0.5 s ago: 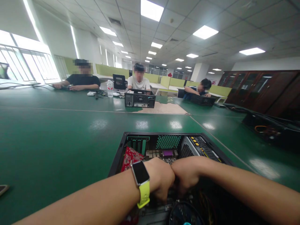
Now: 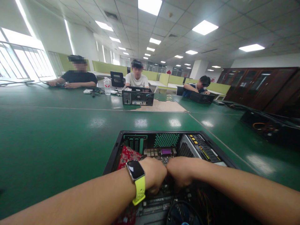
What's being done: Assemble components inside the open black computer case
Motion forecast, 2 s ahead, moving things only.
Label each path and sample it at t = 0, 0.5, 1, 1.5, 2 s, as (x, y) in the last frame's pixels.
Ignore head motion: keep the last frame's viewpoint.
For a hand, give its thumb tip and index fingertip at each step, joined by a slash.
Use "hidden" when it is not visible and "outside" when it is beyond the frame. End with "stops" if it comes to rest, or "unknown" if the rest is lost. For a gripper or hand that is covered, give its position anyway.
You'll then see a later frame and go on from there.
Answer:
left hand: (149, 197)/(155, 182) (158, 204)/(158, 190) (157, 205)/(158, 192) (159, 203)/(159, 191) (158, 205)/(159, 195)
right hand: (181, 196)/(176, 185) (181, 200)/(176, 189) (183, 199)/(176, 188) (187, 202)/(177, 189) (185, 200)/(176, 189)

